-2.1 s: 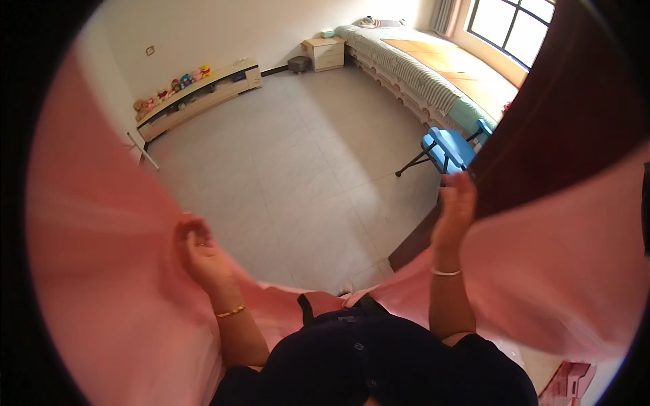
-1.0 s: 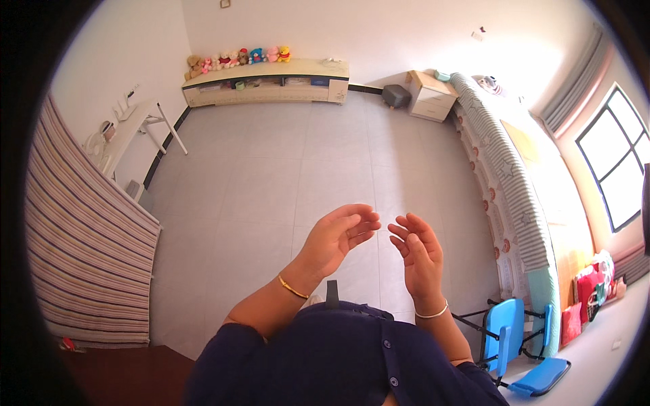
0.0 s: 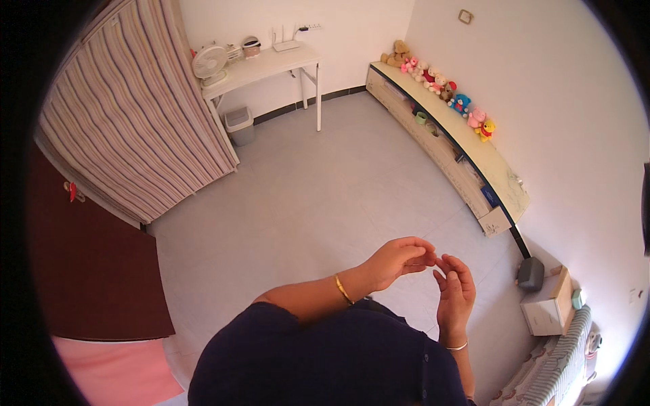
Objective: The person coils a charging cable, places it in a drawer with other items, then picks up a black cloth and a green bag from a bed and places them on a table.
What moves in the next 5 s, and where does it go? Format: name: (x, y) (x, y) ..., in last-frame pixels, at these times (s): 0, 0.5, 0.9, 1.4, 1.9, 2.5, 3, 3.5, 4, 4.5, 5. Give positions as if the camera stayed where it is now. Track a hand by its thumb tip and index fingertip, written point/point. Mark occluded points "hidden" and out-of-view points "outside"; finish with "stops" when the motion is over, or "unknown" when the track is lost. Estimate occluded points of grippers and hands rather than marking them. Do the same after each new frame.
white charger with plain white cable: hidden (528, 166) (528, 166) (528, 166) (528, 166) (528, 166) (528, 166) (528, 166) (528, 166) (529, 147) (523, 142)
white charger with green-tipped cable: hidden (515, 164) (515, 164) (515, 164) (515, 164) (515, 164) (531, 151) (528, 147) (530, 148) (522, 145) (517, 141)
left hand: (424, 245)/(436, 246) (550, 95)/(552, 97) (561, 97)/(562, 98) (550, 102)/(551, 103) (528, 135)/(529, 136) (529, 150)/(530, 148) (530, 152)/(530, 152) (528, 149)/(528, 148) (533, 151)/(533, 149) (525, 147)/(525, 147) (519, 144)/(520, 144)
right hand: (455, 272)/(453, 256) (557, 101)/(556, 99) (565, 100)/(564, 99) (552, 105)/(552, 105) (531, 137)/(531, 137) (529, 151)/(531, 151) (531, 154)/(532, 153) (529, 150)/(530, 149) (533, 152)/(534, 151) (526, 149)/(526, 148) (521, 145)/(521, 145)

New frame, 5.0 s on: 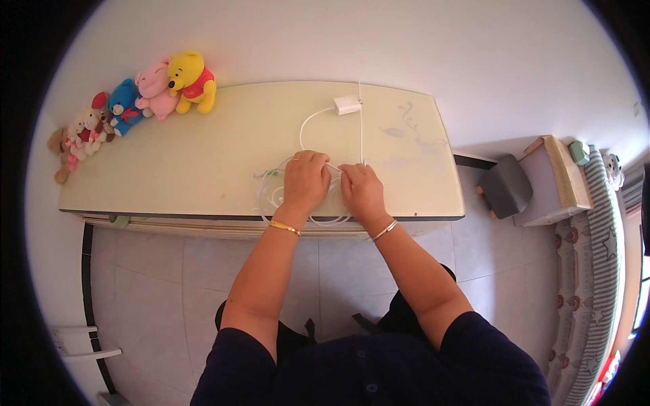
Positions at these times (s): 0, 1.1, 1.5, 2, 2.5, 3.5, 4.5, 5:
white charger with plain white cable: (346, 107) (382, 135) (360, 92) (344, 88) (353, 92) (343, 113) stops
light wooden drawer: (317, 232) (317, 232) (317, 232) (317, 232) (317, 232) (317, 232) (296, 239) (294, 265)
left hand: (323, 169)/(327, 160) (459, 89)/(452, 93) (414, 67)/(412, 71) (363, 52)/(359, 55) (393, 78)/(388, 76) (348, 192)/(351, 181) (284, 249)/(285, 246) (297, 290)/(297, 289)
right hand: (344, 175)/(342, 171) (474, 142)/(471, 137) (424, 59)/(421, 63) (354, 17)/(349, 19) (410, 45)/(401, 44) (353, 261)/(349, 258) (300, 250)/(298, 245) (314, 294)/(312, 291)

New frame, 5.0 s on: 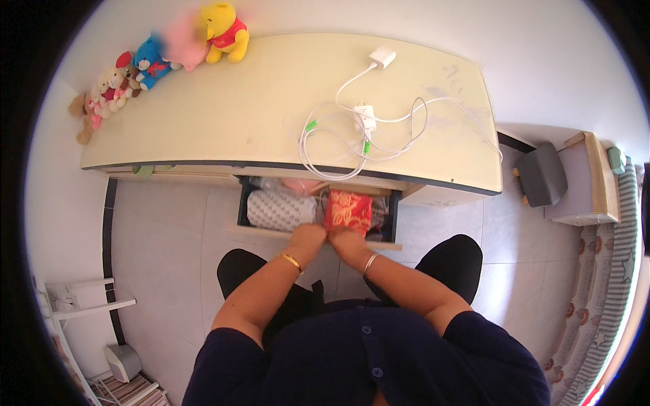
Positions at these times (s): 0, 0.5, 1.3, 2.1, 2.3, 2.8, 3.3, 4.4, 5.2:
white charger with plain white cable: (382, 58) (382, 58) (514, 58) hidden hidden hidden outside (291, 354) (317, 312)
left hand: (316, 236)/(317, 235) (351, 136)/(342, 122) (491, 80)/(478, 71) unknown
right hand: (335, 242)/(333, 239) (398, 63)/(400, 52) (585, 204)/(581, 191) unknown

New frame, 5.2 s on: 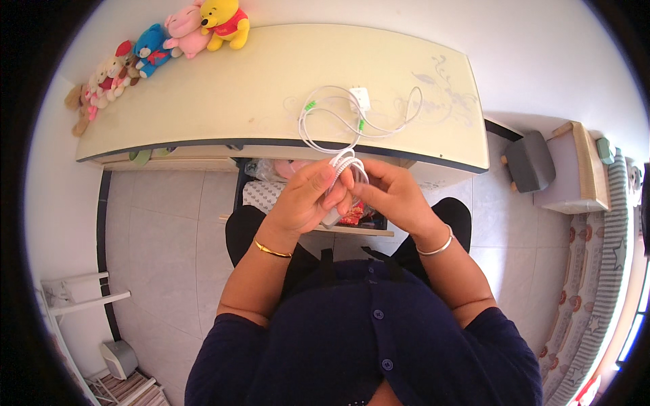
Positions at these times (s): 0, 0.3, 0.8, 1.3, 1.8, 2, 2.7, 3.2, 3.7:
white charger with plain white cable: (345, 173) (358, 176) (360, 176) (366, 187) (348, 185) (351, 171) (356, 216) stops
white charger with green-tipped cable: (347, 114) (347, 114) (347, 114) (347, 114) (347, 114) (347, 114) (344, 89) (346, 91) (399, 147)
left hand: (326, 163)/(351, 185) (352, 156)/(367, 171) (355, 163)/(360, 168) (349, 164)/(358, 167) (340, 187)/(336, 186) (345, 166)/(339, 168) (325, 157)/(322, 154) outside (450, 333)/(453, 120)
right hand: (355, 185)/(340, 170) (373, 167)/(364, 152) (372, 172)/(371, 159) (365, 180)/(354, 182) (361, 185)/(360, 173) (360, 179)/(356, 169) (358, 66)/(373, 63) (364, 65)/outside (581, 144)/(558, 109)

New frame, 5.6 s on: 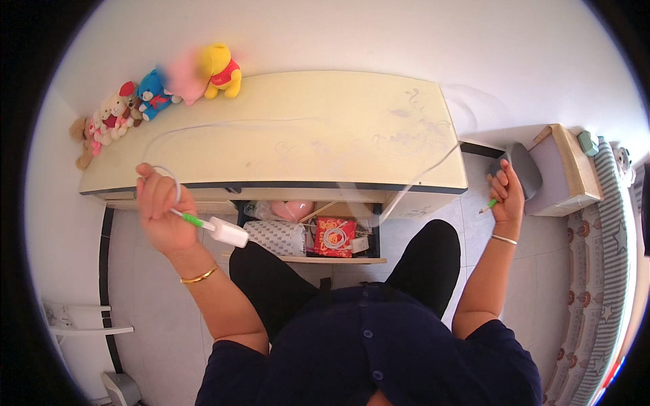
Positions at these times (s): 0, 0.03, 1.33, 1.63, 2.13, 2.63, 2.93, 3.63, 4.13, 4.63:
white charger with green-tipped cable: (223, 231) (222, 226) (298, 202) (299, 226) (299, 232) (298, 234) (277, 222) (276, 205) (294, 215) (300, 212)
left hand: (143, 178)/(147, 166) (143, 173)/(146, 161) (281, 201)/(303, 197) (280, 193)/(282, 170) (285, 222)/(309, 216) (286, 237)/(308, 248) (244, 224)/(281, 209) (264, 227)/(284, 196) (262, 207)/(289, 218) (286, 218)/(299, 223)
right hand: (504, 167)/(497, 166) (507, 170)/(502, 168) (293, 173)/(286, 167) (314, 234)/(305, 220) (304, 209)/(299, 207) (298, 209)/(292, 202) (296, 259)/(288, 244) (305, 248)/(294, 237) (311, 211)/(308, 208) (304, 219)/(295, 214)

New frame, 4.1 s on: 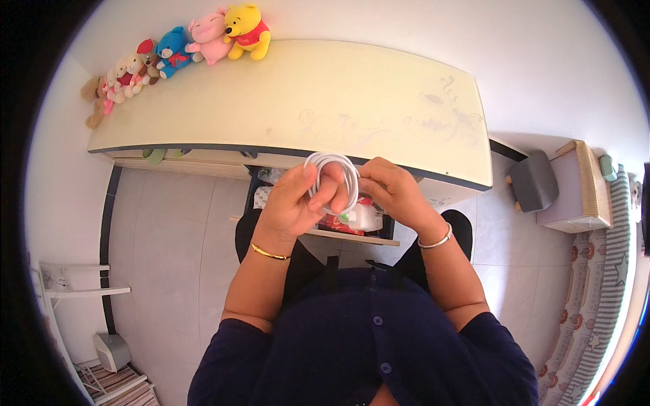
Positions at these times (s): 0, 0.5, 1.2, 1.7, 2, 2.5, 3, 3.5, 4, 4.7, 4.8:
white charger with green-tipped cable: (333, 184) (340, 181) (359, 183) (367, 184) (349, 167) (350, 156) (360, 160) (358, 161) (357, 173) (354, 170) (354, 169)
left hand: (305, 165)/(342, 184) (333, 185)/(348, 194) (356, 178)/(357, 176) (363, 180)/(358, 173) (348, 158)/(347, 162) (348, 145)/(347, 147) (353, 147)/(358, 149) (357, 159)/(355, 156) (352, 166)/(355, 168) (327, 181)/(328, 170) (327, 180)/(329, 168)
right hand: (362, 179)/(356, 175) (354, 188)/(340, 181) (377, 182)/(373, 148) (383, 199)/(384, 174) (401, 178)/(400, 173) (378, 178)/(377, 174) (379, 165)/(373, 156) (366, 171)/(364, 161) (367, 187)/(365, 185) (367, 176)/(367, 173) (367, 175)/(366, 171)

